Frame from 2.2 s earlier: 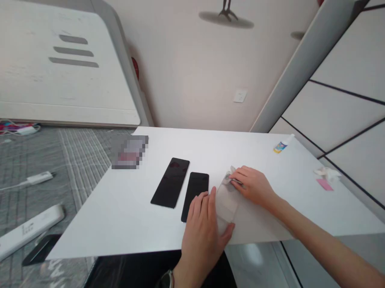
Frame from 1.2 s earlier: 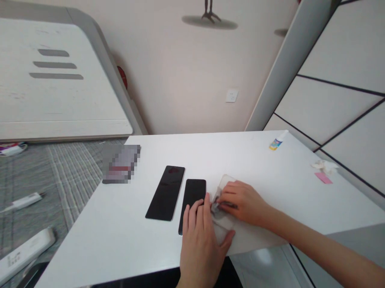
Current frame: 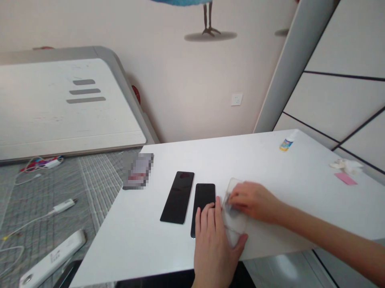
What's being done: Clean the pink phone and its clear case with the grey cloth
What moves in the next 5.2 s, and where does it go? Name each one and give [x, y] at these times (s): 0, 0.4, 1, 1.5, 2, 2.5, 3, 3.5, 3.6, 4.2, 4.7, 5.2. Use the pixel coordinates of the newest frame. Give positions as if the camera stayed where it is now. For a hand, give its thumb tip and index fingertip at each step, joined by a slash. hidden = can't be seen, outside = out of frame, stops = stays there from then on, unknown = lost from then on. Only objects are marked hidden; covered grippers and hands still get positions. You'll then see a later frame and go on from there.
pink phone: [204, 205] [204, 205] [204, 205] [202, 214] [202, 211] [203, 212] [205, 212] [205, 213] [204, 215] [204, 212] [197, 210] [199, 217]
clear phone case: [235, 212] [235, 212] [232, 208] [220, 211] stops
grey cloth: [230, 205] [237, 201] [235, 184] [235, 185] [202, 229] [196, 237] [198, 233] [198, 226] [205, 191] [225, 167] [226, 167] [196, 203]
left hand: [235, 233]/[219, 200] [237, 231]/[219, 200] [236, 230]/[220, 200] [213, 245]/[204, 216] [203, 241]/[183, 213] [204, 242]/[180, 214] [204, 242]/[181, 215] [203, 239]/[183, 215] [203, 239]/[182, 215] [202, 237]/[190, 218] [190, 233]/[188, 220] [195, 233]/[195, 226]
right hand: [233, 205]/[234, 208] [240, 208]/[241, 212] [232, 197]/[233, 202] [239, 187]/[235, 187] [202, 219]/[204, 219] [199, 216]/[202, 220] [204, 212]/[197, 218] [204, 212]/[197, 213] [208, 200]/[198, 206] [233, 168]/[223, 167] [233, 171]/[223, 168] [207, 202]/[192, 204]

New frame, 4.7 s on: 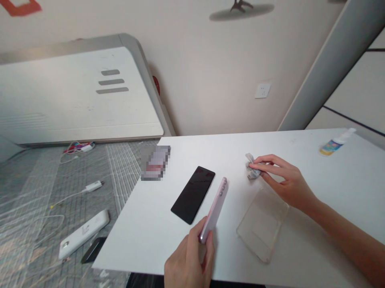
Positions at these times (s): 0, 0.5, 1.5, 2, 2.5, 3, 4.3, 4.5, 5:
pink phone: [214, 210] [216, 218] [222, 226] [219, 229] [218, 229] [218, 230] [219, 228] [220, 225] [220, 221]
grey cloth: [253, 167] [217, 205] [224, 189] [244, 188] [217, 209] [220, 203] [211, 235] [210, 243] [210, 244]
left hand: [208, 236]/[206, 222] [212, 236]/[213, 229] [216, 254]/[202, 222] [218, 263]/[199, 232] [219, 263]/[200, 228] [217, 261]/[200, 228] stops
right hand: [261, 172]/[249, 168] [230, 205]/[212, 206] [233, 192]/[221, 188] [253, 190]/[241, 184] [222, 215]/[220, 219] [222, 223]/[213, 221] [221, 230]/[209, 226] [222, 244]/[206, 233] outside/[203, 240]

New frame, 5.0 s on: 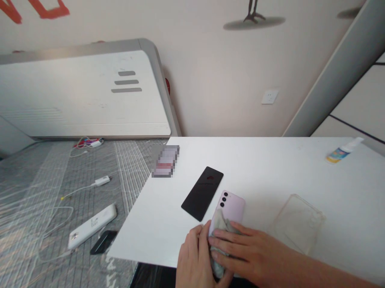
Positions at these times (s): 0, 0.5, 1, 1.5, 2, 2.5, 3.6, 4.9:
pink phone: [227, 222] [228, 226] [228, 226] [225, 230] [225, 229] [224, 228] [228, 225] [226, 229]
grey cloth: [220, 242] [221, 243] [224, 234] [231, 208] [235, 200] [227, 204] [221, 239] [235, 201]
right hand: [238, 286]/[214, 237] outside/[214, 235] outside/[215, 229] [241, 276]/[220, 220] [241, 268]/[223, 212] [236, 277]/[215, 225] [242, 287]/[213, 228] outside/[223, 221]

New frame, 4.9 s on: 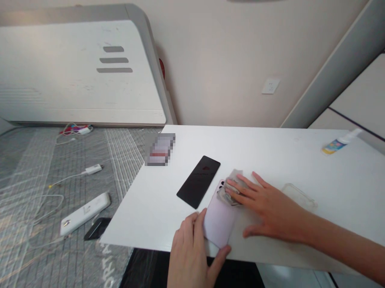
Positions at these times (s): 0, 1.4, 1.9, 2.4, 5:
pink phone: [221, 215] [221, 215] [220, 208] hidden outside
grey cloth: [232, 190] [251, 205] [207, 249] [229, 191] [300, 161]
left hand: [220, 244]/[206, 214] [204, 239]/[212, 218] [204, 234]/[209, 217] unknown
right hand: [241, 269]/[220, 208] [286, 224]/[260, 194] [223, 281]/[205, 221] [223, 282]/[215, 207] outside

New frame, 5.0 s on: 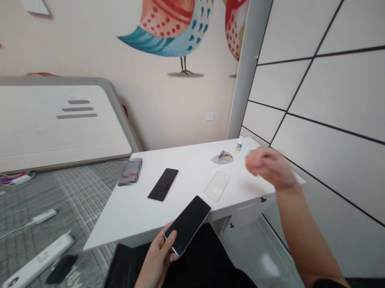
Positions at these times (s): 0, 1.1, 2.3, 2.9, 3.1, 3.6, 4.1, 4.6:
pink phone: [188, 225] [187, 212] [184, 221] [188, 221] [186, 220] [186, 217] [184, 215] [187, 211]
clear phone case: [217, 186] [196, 195] [184, 215] [188, 216] [187, 216] [186, 216] [184, 215] [186, 210]
left hand: [180, 228]/[179, 219] [178, 216]/[177, 212] [176, 237]/[178, 226] [180, 242]/[184, 226] [178, 235]/[187, 221] [179, 232]/[187, 222] [178, 225]/[179, 223] [189, 224]/[181, 222]
right hand: [237, 164]/[235, 161] [201, 185]/[197, 182] [192, 191]/[186, 187] [196, 193]/[186, 187] [195, 195]/[185, 188] [196, 187]/[187, 185] [194, 190]/[187, 186] [197, 190]/[191, 184]

